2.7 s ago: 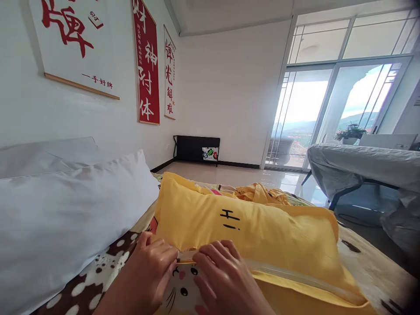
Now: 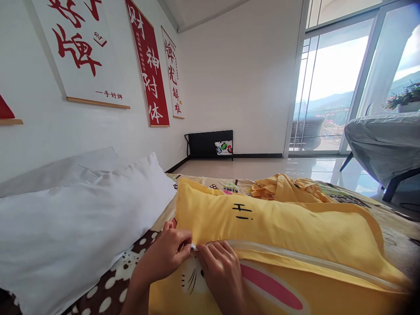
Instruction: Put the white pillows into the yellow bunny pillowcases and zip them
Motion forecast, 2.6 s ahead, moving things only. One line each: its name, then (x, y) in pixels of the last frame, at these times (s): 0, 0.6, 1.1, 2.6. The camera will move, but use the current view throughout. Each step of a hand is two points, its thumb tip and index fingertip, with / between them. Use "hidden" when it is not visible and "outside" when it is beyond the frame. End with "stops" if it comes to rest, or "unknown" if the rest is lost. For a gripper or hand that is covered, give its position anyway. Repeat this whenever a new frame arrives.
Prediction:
left hand: (189, 243)/(184, 253) (183, 237)/(182, 247) (172, 236)/(168, 244) (198, 223)/(190, 233)
right hand: (202, 247)/(198, 255) (204, 249)/(204, 266) (207, 250)/(197, 249) (249, 245)/(243, 247)

